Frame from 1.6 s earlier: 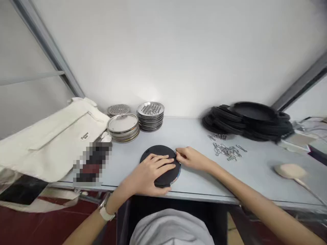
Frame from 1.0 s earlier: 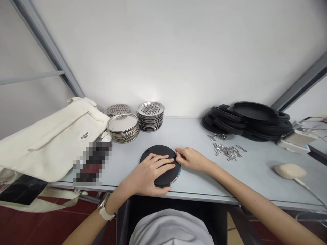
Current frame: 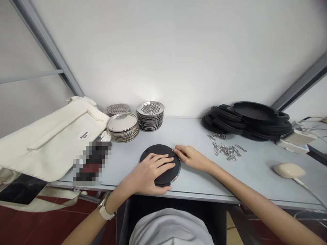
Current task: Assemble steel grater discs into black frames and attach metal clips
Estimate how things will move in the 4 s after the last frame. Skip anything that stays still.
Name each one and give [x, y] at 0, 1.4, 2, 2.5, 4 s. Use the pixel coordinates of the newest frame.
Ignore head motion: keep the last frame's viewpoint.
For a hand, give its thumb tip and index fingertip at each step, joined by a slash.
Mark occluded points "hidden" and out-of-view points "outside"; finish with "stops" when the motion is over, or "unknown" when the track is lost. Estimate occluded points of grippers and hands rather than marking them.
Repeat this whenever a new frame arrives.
right hand: [174, 151]/[182, 157] [176, 153]/[182, 159] [177, 154]/[183, 159] [179, 156]/[183, 159] [177, 152]/[183, 157]

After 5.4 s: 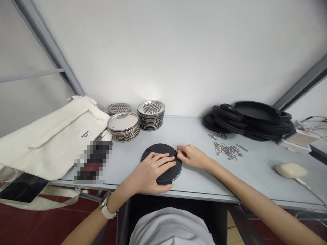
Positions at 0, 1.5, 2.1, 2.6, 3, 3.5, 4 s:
right hand: [178, 153]/[184, 158] [176, 149]/[178, 152] [177, 151]/[176, 151] [180, 154]/[176, 151] [183, 157]/[175, 151] [186, 160]/[176, 152] [186, 161]/[175, 153]

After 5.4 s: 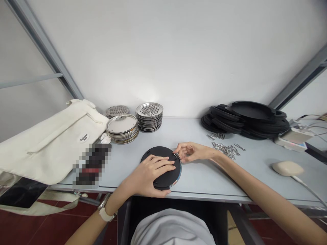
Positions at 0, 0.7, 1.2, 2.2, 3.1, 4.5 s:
right hand: [184, 163]/[176, 155] [182, 164]/[175, 155] [182, 164]/[176, 156] [181, 162]/[175, 155] [179, 159]/[176, 155] [178, 153]/[174, 151]

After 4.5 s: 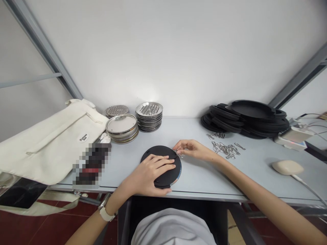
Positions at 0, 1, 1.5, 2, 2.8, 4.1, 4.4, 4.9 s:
right hand: [178, 152]/[174, 151] [181, 145]/[181, 148] [176, 151]/[178, 153] [176, 152]/[177, 153] [179, 157]/[175, 154] stops

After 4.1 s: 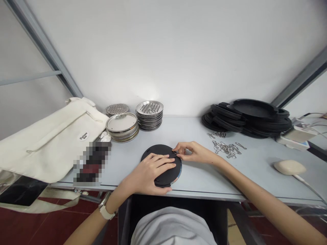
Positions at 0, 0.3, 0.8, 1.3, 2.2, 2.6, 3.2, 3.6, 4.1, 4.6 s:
right hand: [179, 156]/[175, 154] [179, 156]/[175, 153] [178, 156]/[175, 154] [178, 151]/[176, 149] [175, 150]/[173, 151] [178, 155]/[173, 151] stops

